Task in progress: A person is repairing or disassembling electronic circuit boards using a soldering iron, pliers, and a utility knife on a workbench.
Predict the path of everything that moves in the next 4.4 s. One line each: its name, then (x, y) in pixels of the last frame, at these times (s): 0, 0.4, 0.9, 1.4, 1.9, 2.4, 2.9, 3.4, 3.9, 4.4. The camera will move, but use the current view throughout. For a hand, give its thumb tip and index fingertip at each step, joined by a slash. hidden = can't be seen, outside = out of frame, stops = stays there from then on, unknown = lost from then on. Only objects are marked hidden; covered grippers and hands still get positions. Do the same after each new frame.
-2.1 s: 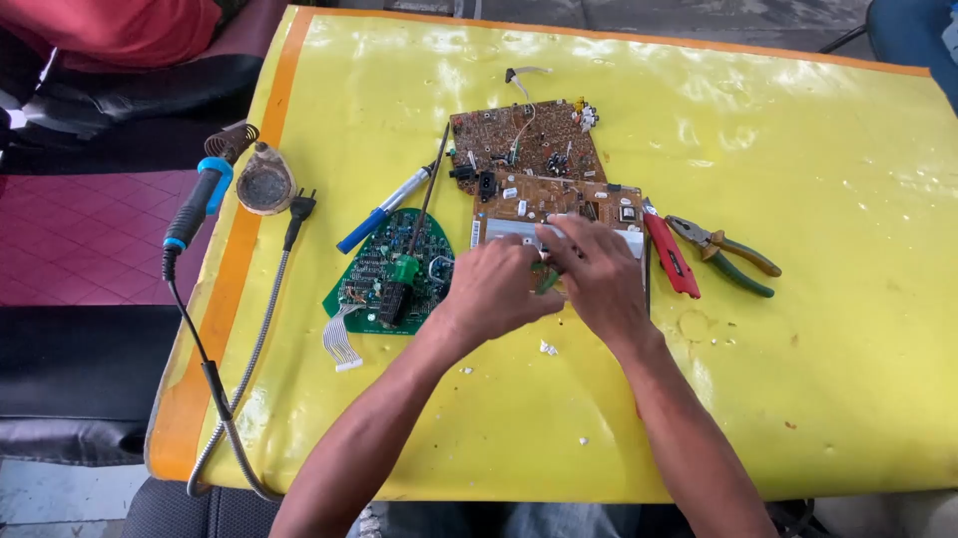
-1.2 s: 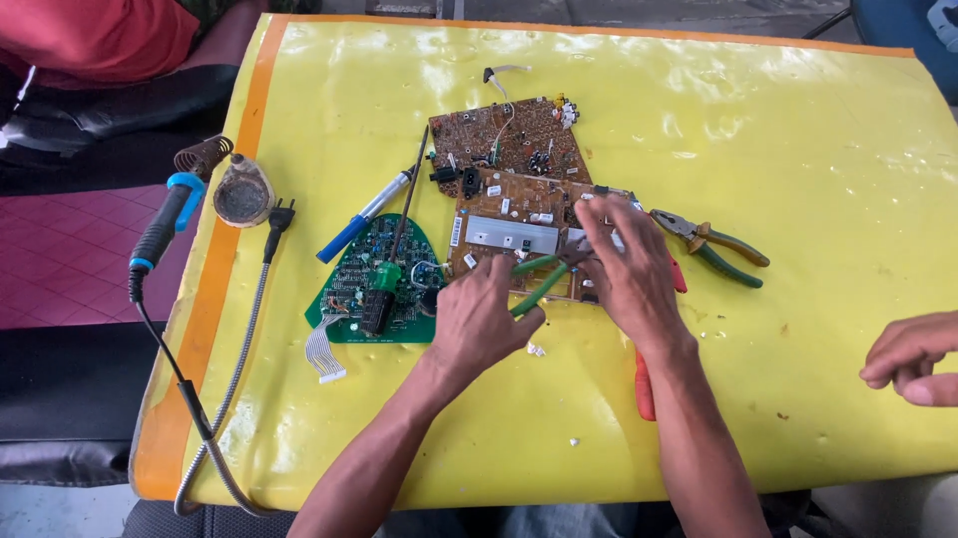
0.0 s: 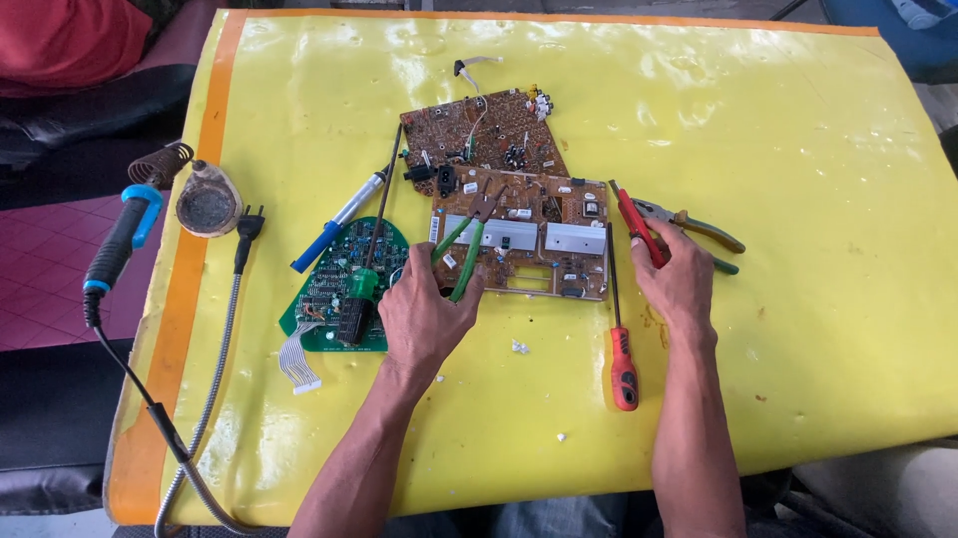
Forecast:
green-handled cutting pliers: (470, 235) (472, 234) (480, 251) (483, 243) (491, 247) (474, 250) (492, 246) (460, 242) (460, 246) (458, 250)
blue and grey soldering iron: (124, 235) (124, 235) (124, 235) (124, 235) (88, 250) (472, 276) (551, 150) (612, 275) (602, 274) (604, 277)
left hand: (482, 277)/(435, 256) (485, 271)/(435, 251) (492, 280)/(452, 263) (481, 277)/(463, 274) (502, 280)/(461, 264) (469, 284)/(458, 267) (504, 287)/(460, 269) (480, 274)/(434, 265) (469, 287)/(428, 262) (468, 290)/(427, 264)
right hand: (637, 241)/(645, 223) (629, 256)/(640, 231) (488, 262)/(475, 245) (326, 259)/(318, 260) (98, 273)/(62, 254) (443, 314)/(443, 263) (534, 142)/(530, 135) (607, 283)/(614, 243) (586, 262)/(597, 239) (589, 270)/(598, 236)

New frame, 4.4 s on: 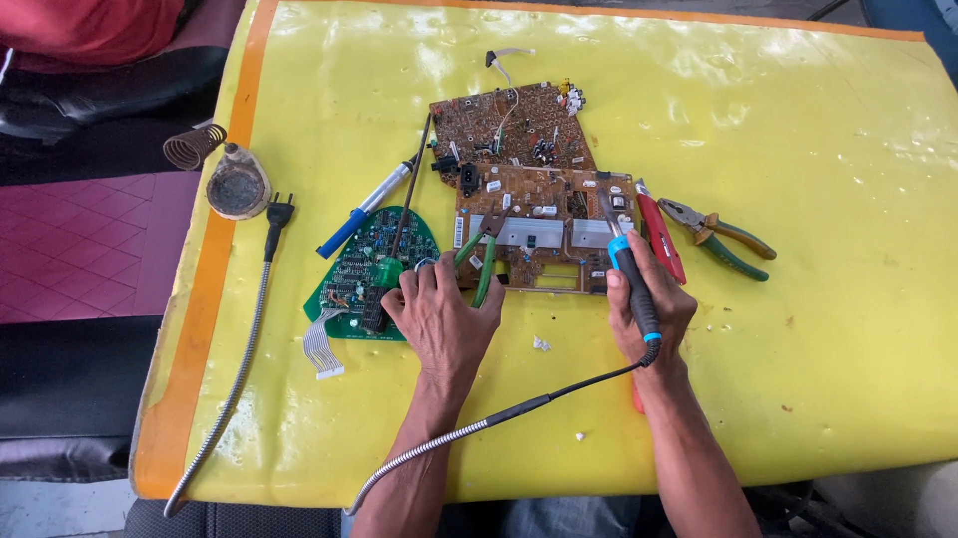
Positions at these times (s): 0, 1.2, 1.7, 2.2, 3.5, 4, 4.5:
blue and grey soldering iron: (632, 279) (641, 278) (636, 279) (635, 275) (644, 280) (669, 329) (668, 290)
right hand: (618, 272)/(628, 237) (624, 253)/(631, 231) (614, 261)/(622, 235) (613, 254)/(624, 227) (625, 254)/(625, 234) (637, 301)/(634, 282) (650, 258)/(660, 241)

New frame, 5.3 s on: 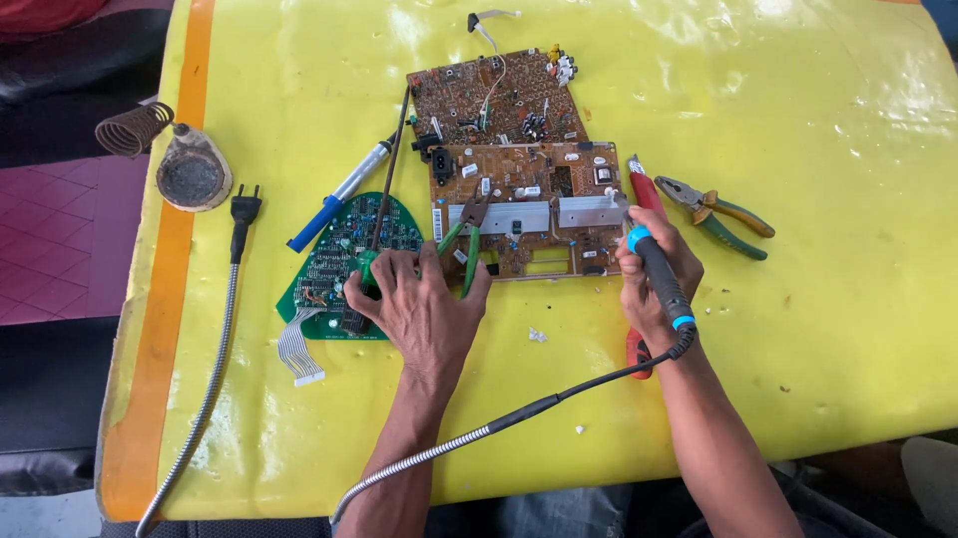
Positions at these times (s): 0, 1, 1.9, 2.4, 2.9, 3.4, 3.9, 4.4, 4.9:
blue and grey soldering iron: (654, 266) (646, 281) (626, 289) (568, 248) (571, 245) (569, 251) (562, 250) (561, 247) (558, 241)
right hand: (620, 261)/(628, 213) (621, 263)/(628, 231) (590, 268)/(590, 228) (538, 224)/(526, 214) (539, 221)/(531, 211) (536, 227)/(530, 220) (530, 228)/(525, 218) (526, 225)/(523, 215) (523, 222)/(519, 212)

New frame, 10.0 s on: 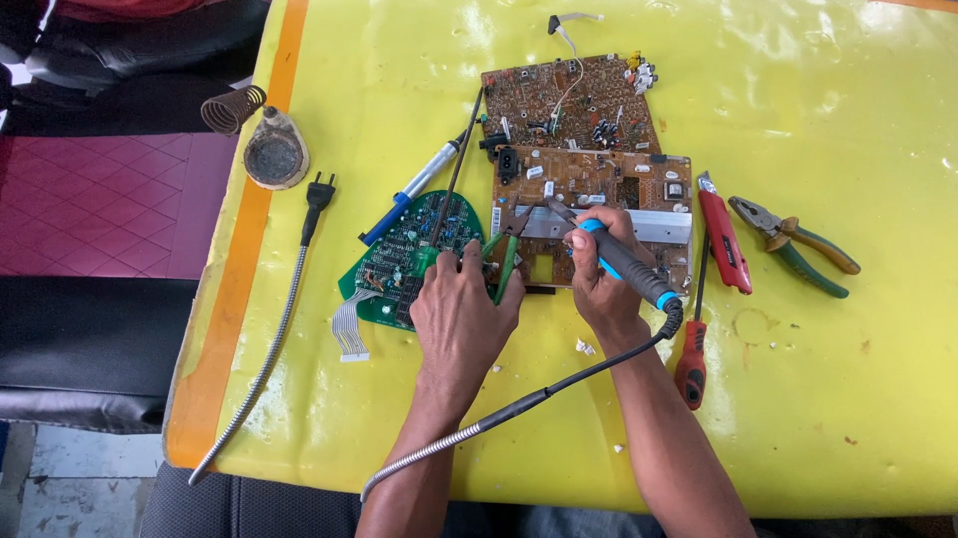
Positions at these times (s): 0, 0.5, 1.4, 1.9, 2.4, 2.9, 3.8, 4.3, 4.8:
blue and grey soldering iron: (617, 254) (631, 252) (637, 248) (638, 247) (636, 249) (633, 248) (639, 252) (631, 245) (634, 245)
left hand: (515, 275)/(473, 246) (534, 273)/(491, 256) (525, 261)/(487, 244) stops
right hand: (584, 230)/(583, 221) (595, 229)/(586, 220) (602, 222)/(593, 215) stops

